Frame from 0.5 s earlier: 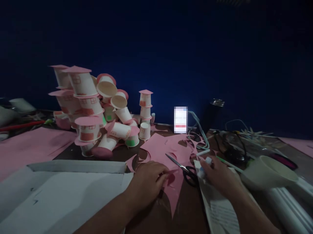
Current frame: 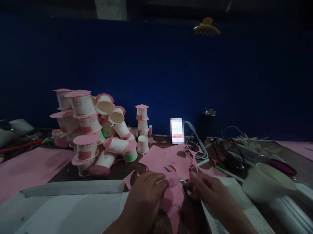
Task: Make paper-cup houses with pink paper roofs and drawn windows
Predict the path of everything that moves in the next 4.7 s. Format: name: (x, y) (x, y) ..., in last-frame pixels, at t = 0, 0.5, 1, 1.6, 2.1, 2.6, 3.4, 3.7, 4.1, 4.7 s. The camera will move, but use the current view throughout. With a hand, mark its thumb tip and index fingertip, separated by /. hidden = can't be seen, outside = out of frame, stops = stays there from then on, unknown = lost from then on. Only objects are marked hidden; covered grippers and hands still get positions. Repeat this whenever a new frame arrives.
pink paper circle roof: (171, 179) (175, 174) (174, 174) (174, 175) (175, 176) (174, 176) (177, 183) (175, 179) (176, 181) (175, 183)
left hand: (161, 186)/(170, 184) (157, 180)/(156, 163) (164, 177)/(164, 187) (165, 178)/(166, 189) (165, 180)/(166, 189) (170, 186)/(165, 188) (171, 189)/(171, 190) (170, 187)/(169, 190) (173, 191)/(169, 195) (174, 189)/(169, 199)
right hand: (189, 171)/(189, 187) (178, 181)/(177, 189) (175, 183)/(178, 189) (175, 181)/(178, 189) (175, 182)/(179, 191) (175, 182)/(178, 192) (172, 185)/(170, 184) (173, 185)/(170, 185) (175, 183)/(173, 183) (174, 181)/(173, 183)

